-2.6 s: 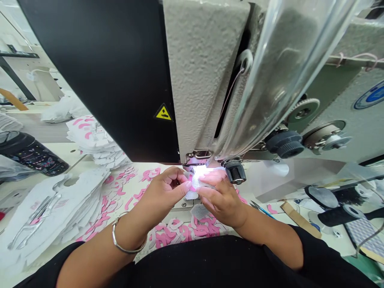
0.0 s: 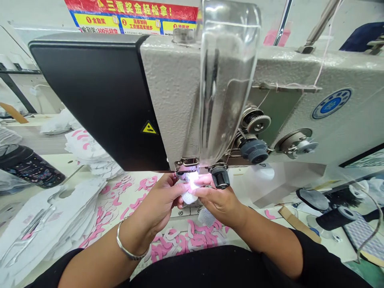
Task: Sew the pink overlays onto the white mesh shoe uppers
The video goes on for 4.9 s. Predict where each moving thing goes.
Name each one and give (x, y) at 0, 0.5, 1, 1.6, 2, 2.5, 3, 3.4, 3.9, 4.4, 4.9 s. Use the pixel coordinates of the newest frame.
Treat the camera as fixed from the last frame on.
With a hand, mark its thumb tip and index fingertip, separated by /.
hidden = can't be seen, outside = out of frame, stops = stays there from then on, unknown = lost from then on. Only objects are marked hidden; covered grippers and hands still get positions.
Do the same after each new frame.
white mesh shoe upper: (201, 194) (200, 195) (201, 194) (202, 194) (200, 192) (203, 193) (206, 192) (208, 192) (212, 192) (204, 184) (215, 180)
left hand: (191, 182)/(187, 182) (191, 183)/(187, 178) (192, 182)/(187, 180) (193, 184)/(187, 177) (191, 184)/(186, 176) (187, 182)/(184, 186) (186, 177)/(184, 182) (186, 177)/(183, 184) (185, 210)/(180, 215) (187, 187)/(181, 191) (181, 196)/(176, 206)
right hand: (200, 194)/(191, 193) (201, 193)/(190, 195) (200, 193)/(191, 195) (199, 193)/(191, 193) (199, 191)/(191, 190) (199, 193)/(190, 188) (200, 196)/(191, 186) (199, 195)/(190, 186) (200, 194)/(193, 186) (217, 196)/(209, 190) (201, 229)/(200, 227)

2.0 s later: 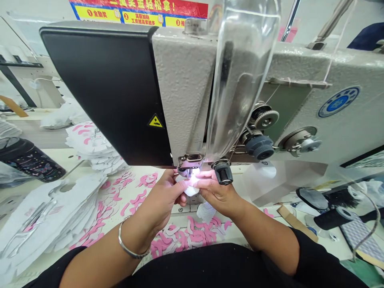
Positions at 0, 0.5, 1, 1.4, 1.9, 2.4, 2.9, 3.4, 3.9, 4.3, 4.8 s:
white mesh shoe upper: (201, 189) (203, 190) (207, 189) (208, 189) (213, 189) (205, 182) (216, 178) stops
left hand: (192, 181)/(187, 173) (188, 179)/(186, 182) (187, 174)/(186, 178) (187, 173)/(185, 181) (186, 207)/(180, 211) (188, 183)/(182, 187) (182, 192)/(177, 202) (185, 217)/(182, 221) (187, 222)/(188, 223) (194, 229)/(188, 229) (191, 227)/(188, 225)
right hand: (199, 188)/(192, 187) (200, 189)/(191, 185) (200, 192)/(192, 182) (200, 192)/(192, 182) (201, 191)/(194, 183) (218, 193)/(210, 186) (201, 225)/(200, 223) (197, 224)/(193, 222) (206, 212)/(203, 214) (203, 218)/(202, 220) (199, 232)/(196, 231)

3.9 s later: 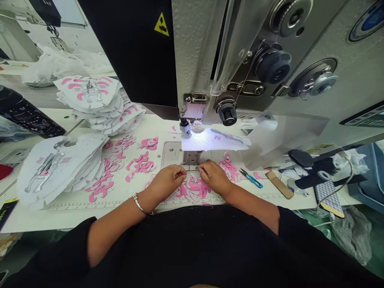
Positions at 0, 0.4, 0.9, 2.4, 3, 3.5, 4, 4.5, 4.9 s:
white mesh shoe upper: (214, 139) (214, 139) (214, 139) (210, 142) (206, 147) stops
curved pink overlay: hidden hidden (191, 182) (185, 140) (189, 145) stops
left hand: (185, 176)/(186, 177) (190, 182)/(185, 182) (188, 181)/(185, 180) (183, 136)/(180, 139) (187, 139)/(180, 142) (187, 139)/(181, 142) (188, 138)/(181, 141) (188, 137)/(183, 132) (189, 137)/(186, 136)
right hand: (201, 170)/(199, 172) (198, 175)/(197, 176) (194, 184)/(192, 183) (203, 157)/(200, 149) (205, 154)/(197, 147) (205, 154)/(197, 148) (204, 153)/(192, 147) stops

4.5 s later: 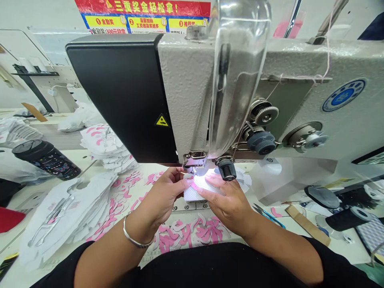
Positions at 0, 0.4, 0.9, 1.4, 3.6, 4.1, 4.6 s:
curved pink overlay: (195, 186) (195, 186) (196, 185) (198, 181) (197, 179) (193, 176) (193, 175)
left hand: (194, 179)/(189, 173) (195, 179)/(191, 177) (195, 179)/(191, 173) (197, 176)/(191, 177) (194, 191)/(200, 185) (191, 189)/(199, 182) (188, 189)/(196, 181)

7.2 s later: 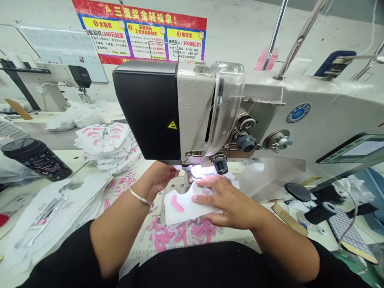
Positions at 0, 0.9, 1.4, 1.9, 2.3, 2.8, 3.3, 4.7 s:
white mesh shoe upper: (203, 194) (205, 191) (212, 187) (213, 190) (212, 189) (207, 186) (207, 186) (202, 190)
curved pink overlay: (177, 204) (184, 216) (191, 213) (190, 215) (190, 216) hidden hidden (182, 206)
curved pink overlay: hidden hidden hidden hidden hidden (187, 213) (193, 215) (190, 181)
left hand: (179, 160)/(180, 162) (137, 190)/(136, 193) (126, 204)/(128, 203) (132, 185)/(129, 180) (128, 183)/(129, 186) (178, 217)/(180, 220) (189, 215)/(187, 216) (189, 178)/(184, 180)
right hand: (208, 215)/(194, 199) (228, 192)/(225, 186) (230, 189)/(230, 185) (230, 189)/(229, 185) (229, 189)/(229, 184) (202, 231)/(205, 227) (198, 212)/(201, 218) (205, 189)/(195, 185)

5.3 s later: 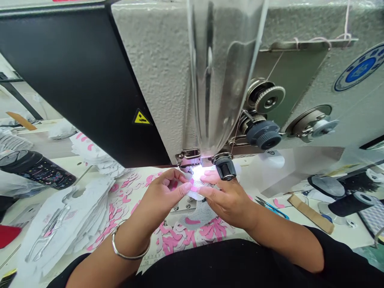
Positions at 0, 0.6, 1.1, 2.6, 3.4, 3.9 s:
white mesh shoe upper: (207, 192) (206, 193) (206, 190) (204, 192) (200, 193) (195, 195)
curved pink overlay: hidden (179, 196) (181, 195) (179, 192) (175, 182) hidden
curved pink overlay: (192, 221) (209, 222) (212, 217) (204, 217) (193, 215) (177, 212)
curved pink overlay: (194, 186) (195, 179) (196, 175) (196, 173) stops
left hand: (192, 182)/(186, 184) (196, 181)/(195, 177) (196, 178)/(197, 175) (188, 180)/(185, 174) (179, 179)/(178, 177) (179, 171)/(176, 175)
right hand: (210, 192)/(197, 191) (213, 182)/(202, 186) (214, 181)/(200, 181) (212, 181)/(199, 181) stops

